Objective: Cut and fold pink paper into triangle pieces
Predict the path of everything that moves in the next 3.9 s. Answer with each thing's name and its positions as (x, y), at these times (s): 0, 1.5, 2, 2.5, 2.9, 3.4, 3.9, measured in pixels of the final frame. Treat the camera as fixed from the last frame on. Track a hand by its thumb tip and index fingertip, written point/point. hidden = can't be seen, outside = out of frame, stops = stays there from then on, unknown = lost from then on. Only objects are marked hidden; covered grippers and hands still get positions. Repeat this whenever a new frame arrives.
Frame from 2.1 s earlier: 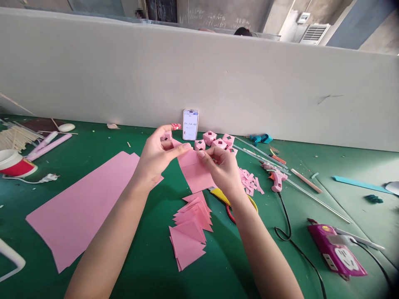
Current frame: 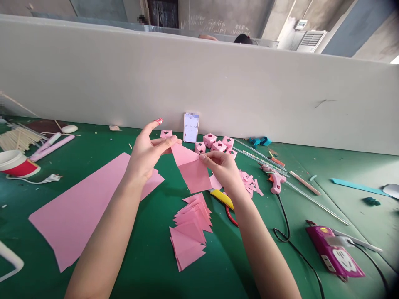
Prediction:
pink paper strip: (192, 169) (202, 172) (198, 163) (193, 155) (190, 166) (196, 159) (199, 163)
left hand: (179, 135)/(163, 120) (198, 166)/(205, 136) (201, 162)/(208, 140) (204, 161)/(195, 125) (198, 150)/(184, 122) (196, 155)/(186, 121) (199, 158)/(191, 122)
right hand: (200, 155)/(199, 162) (202, 153)/(202, 161) (207, 146)/(204, 152) (204, 151)/(205, 147) (205, 150)/(205, 150) (212, 146)/(210, 145) (216, 143)/(213, 145)

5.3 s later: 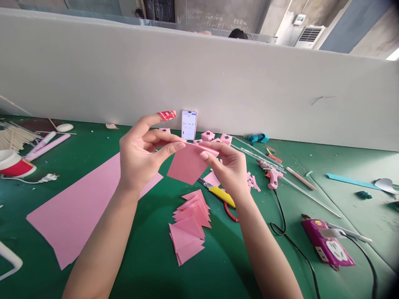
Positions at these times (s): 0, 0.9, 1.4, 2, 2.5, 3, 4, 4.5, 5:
pink paper strip: (189, 163) (192, 158) (190, 161) (194, 162) (195, 165) (197, 167) (195, 175) (193, 185) (192, 176)
left hand: (187, 142)/(175, 119) (186, 141)/(166, 111) (190, 143)/(172, 117) (195, 149)/(179, 119) (195, 150)/(181, 122) (197, 149)/(183, 124) (198, 153)/(185, 126) (198, 157)/(187, 130) (197, 154)/(186, 129)
right hand: (197, 152)/(198, 145) (208, 148)/(209, 144) (203, 151)/(203, 149) (205, 150)/(205, 151) (203, 150)/(204, 152) (204, 151)/(204, 152) (203, 151)/(204, 152) (203, 157)/(205, 158) (202, 156)/(203, 158)

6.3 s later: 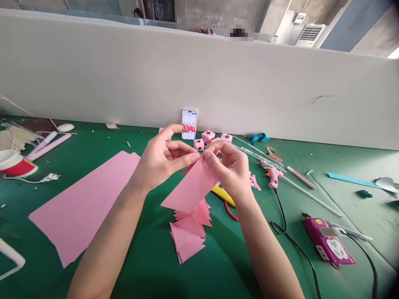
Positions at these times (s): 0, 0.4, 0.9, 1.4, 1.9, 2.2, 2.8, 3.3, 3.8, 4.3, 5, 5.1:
pink paper strip: (193, 184) (190, 161) (189, 164) (188, 166) (181, 162) (187, 162) (180, 164) (178, 178) (179, 181) (183, 186) (172, 191) (172, 191)
yellow utility knife: (221, 194) (221, 194) (221, 194) (221, 194) (221, 194) (221, 194) (221, 194) (222, 181) (218, 189) (224, 184) stops
left hand: (203, 159)/(190, 133) (194, 146)/(181, 125) (196, 148)/(182, 126) (195, 149)/(184, 126) (183, 139)/(176, 121) (195, 141)/(196, 132) (189, 145)/(180, 134) (183, 160)/(178, 160) (184, 160)/(179, 160) (195, 175)/(190, 159) (189, 179)/(188, 156) (188, 180)/(187, 156)
right hand: (203, 150)/(204, 156) (205, 145)/(202, 144) (197, 153)/(199, 153) (200, 153)/(202, 155) (206, 144)/(207, 150) (191, 152)/(193, 150) (210, 173)/(210, 166) (225, 189)/(225, 181) (224, 196)/(221, 186) (229, 192)/(229, 181) (233, 192)/(231, 181) (234, 192)/(232, 181)

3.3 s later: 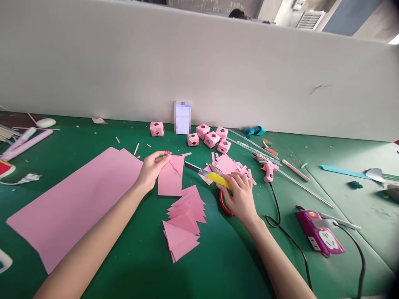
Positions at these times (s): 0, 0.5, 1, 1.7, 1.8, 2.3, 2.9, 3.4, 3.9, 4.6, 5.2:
pink paper strip: (171, 175) (171, 178) (175, 183) (164, 190) (164, 189) (167, 193) (164, 194) (167, 200) (167, 201) (169, 202) (182, 187)
yellow utility knife: (216, 178) (211, 186) (217, 181) (218, 182) (218, 182) (215, 186) (217, 184) (212, 187) (214, 184) (215, 184) (218, 184)
left hand: (175, 156)/(170, 156) (176, 156)/(172, 156) (189, 172)/(183, 155) (182, 176)/(180, 151) (181, 177)/(180, 151) (185, 181)/(187, 154) (185, 182)/(187, 155) (191, 190)/(192, 157) (189, 189)/(189, 154) (192, 192)/(190, 153) (190, 188)/(192, 162)
right hand: (220, 185)/(220, 176) (218, 192)/(216, 182) (223, 188)/(223, 177) (228, 188)/(226, 177) (228, 188)/(226, 176) (224, 191)/(221, 180) (226, 189)/(227, 180) (222, 192)/(222, 184) (224, 190)/(225, 181) (225, 190)/(225, 180) (228, 189)/(230, 181)

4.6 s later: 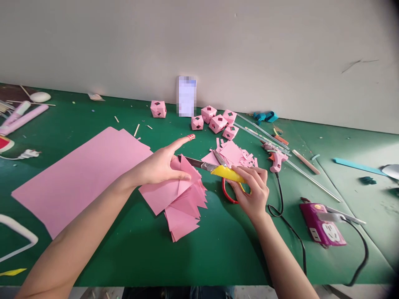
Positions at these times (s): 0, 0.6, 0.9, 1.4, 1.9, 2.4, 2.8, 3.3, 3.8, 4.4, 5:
pink paper strip: (170, 186) (184, 172) (184, 173) (170, 167) (182, 163) (175, 169) (170, 176) (168, 178) (163, 190) (167, 171) (154, 173)
yellow utility knife: (221, 171) (224, 171) (225, 171) (234, 165) (229, 166) stops
red and yellow scissors: (228, 179) (228, 179) (228, 179) (228, 179) (228, 179) (228, 179) (228, 179) (228, 179) (228, 179) (228, 173) (222, 185)
left hand: (194, 177)/(194, 136) (193, 173)/(196, 146) (193, 174)/(198, 147) (182, 137)/(183, 145) (190, 144)/(187, 137) (186, 155)/(182, 131) (182, 158)/(180, 127) (180, 159)/(182, 134) (184, 168)/(189, 141) (181, 155)/(176, 160) (172, 148)/(168, 155)
right hand: (230, 177)/(231, 168) (234, 177)/(237, 169) (231, 178)/(236, 170) (230, 171)/(239, 159) (188, 170)/(188, 150) (205, 146)/(203, 155) (216, 138)/(200, 140) (206, 156)/(204, 140) (213, 145)/(207, 137) (234, 187)/(236, 184) (264, 250)/(207, 197)

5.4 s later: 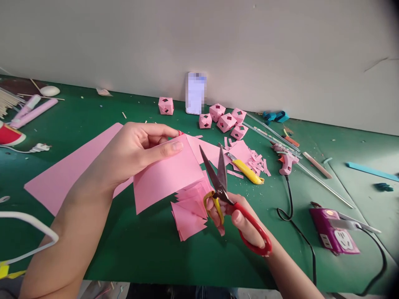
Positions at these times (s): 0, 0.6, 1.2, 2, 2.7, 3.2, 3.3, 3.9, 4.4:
pink paper strip: (171, 173) (186, 193) (185, 199) (183, 197) (183, 198) (182, 198) (182, 198) (166, 168) (162, 162)
red and yellow scissors: (223, 195) (222, 196) (220, 195) (216, 194) (215, 193) (214, 193) (214, 193) (235, 167) (232, 167)
left hand: (186, 143)/(184, 144) (210, 167)/(206, 168) (203, 169)/(203, 179) (201, 168)/(199, 179) (200, 167)/(197, 178) (199, 170)/(195, 179) (200, 170)/(195, 179) (175, 149)/(178, 142) (199, 168)/(205, 158)
right hand: (236, 214)/(209, 212) (218, 212)/(217, 212) (212, 210)/(212, 211) (209, 207)/(208, 212) (207, 205)/(207, 210) (204, 208)/(208, 211) (202, 209)/(208, 211) (229, 174)/(236, 173) (234, 172)/(239, 168)

